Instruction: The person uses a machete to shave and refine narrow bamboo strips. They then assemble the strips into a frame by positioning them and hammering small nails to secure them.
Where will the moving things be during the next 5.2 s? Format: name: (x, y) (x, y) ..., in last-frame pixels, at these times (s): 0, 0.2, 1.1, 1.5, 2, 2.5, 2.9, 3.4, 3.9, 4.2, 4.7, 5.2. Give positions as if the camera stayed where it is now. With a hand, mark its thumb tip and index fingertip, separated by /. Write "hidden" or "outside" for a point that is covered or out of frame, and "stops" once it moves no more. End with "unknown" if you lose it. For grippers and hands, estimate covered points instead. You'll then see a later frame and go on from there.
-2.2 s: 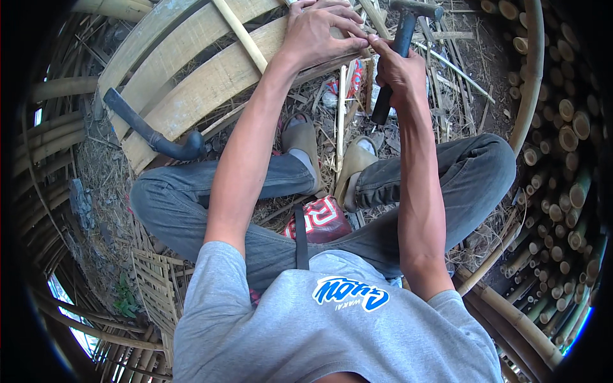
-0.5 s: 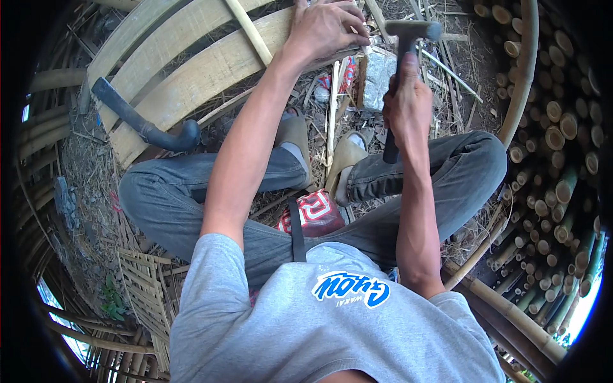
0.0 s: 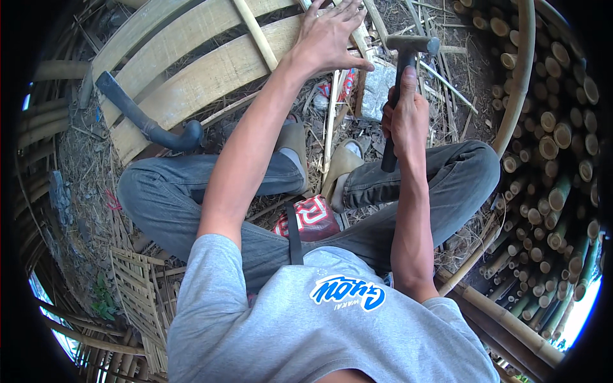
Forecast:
hammer with dark handle: (403, 80) (404, 82) (390, 84) (392, 80) (415, 81) (439, 77) (457, 86) (452, 97) (414, 86) (404, 91) (410, 103) (406, 105)
bamboo strip frame: (360, 31) (360, 35) (363, 36) (361, 39) (362, 41) (364, 42) (361, 46) (367, 43) (367, 41) outside outside outside
left hand: (371, 65)/(362, 8) (371, 64)/(363, 8) (373, 67)/(367, 13) (370, 67)/(366, 13) (368, 76)/(365, 9) (359, 71)/(364, 9) (358, 69)/(364, 9) (362, 69)/(369, 8) (356, 58)/(368, 11) (364, 63)/(368, 8) outside outside
right hand: (413, 70)/(393, 103) (412, 70)/(393, 105) (394, 73)/(384, 110) (409, 68)/(393, 103) (430, 70)/(404, 99) (453, 67)/(417, 95) (478, 69)/(433, 88) (449, 74)/(412, 94) (409, 74)/(389, 102) (416, 78)/(393, 104) (428, 89)/(405, 103) (424, 88)/(402, 102)

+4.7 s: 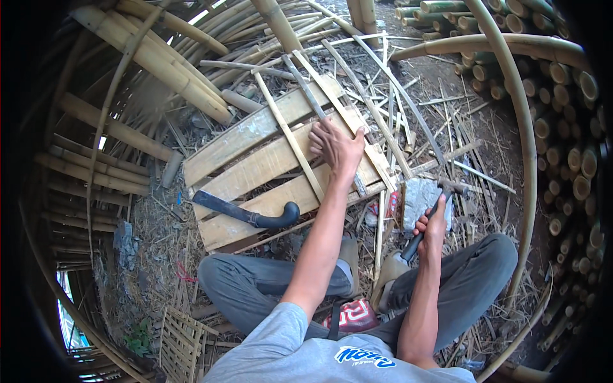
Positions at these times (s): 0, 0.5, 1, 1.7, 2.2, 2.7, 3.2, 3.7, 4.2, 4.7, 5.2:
hammer with dark handle: (434, 213) (432, 214) (434, 214) (430, 211) (429, 215) (439, 212) (448, 217) (440, 198) (424, 193) (425, 200) (429, 203)
bamboo strip frame: (340, 113) (343, 115) (344, 117) (347, 115) (345, 105) (339, 72) (242, 69) (268, 148) (302, 185) (309, 189) (315, 195)
left hand: (360, 131)/(326, 121) (343, 110)/(309, 108) (344, 103)/(314, 95) (332, 96)/(307, 94) (328, 80)/(313, 80) (328, 45)/(304, 48) outside (309, 85)/(255, 88) (326, 142)/(279, 141) (333, 146)/(287, 145) (337, 150)/(290, 146)
right hand: (447, 195)/(431, 213) (445, 195)/(429, 212) (447, 196)/(432, 212) (440, 195)/(426, 212) (444, 194)/(429, 210) (452, 195)/(436, 209) (466, 194)/(451, 208) (432, 176)/(423, 188) (400, 180)/(404, 191) (410, 184)/(403, 188) (416, 191)/(409, 192)

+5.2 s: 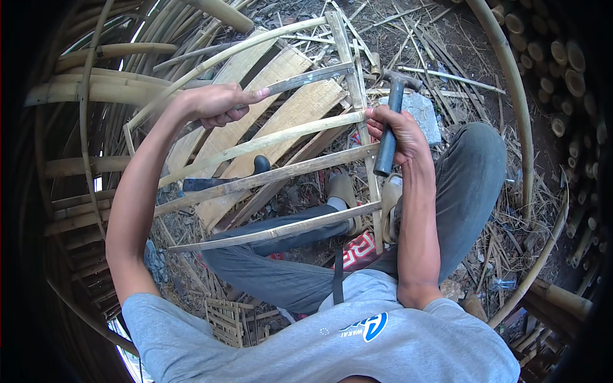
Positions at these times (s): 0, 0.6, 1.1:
bamboo strip frame: (264, 142) (265, 139) (237, 99)
left hand: (270, 92)/(225, 107) (267, 92)/(224, 107) (291, 62)/(252, 60)

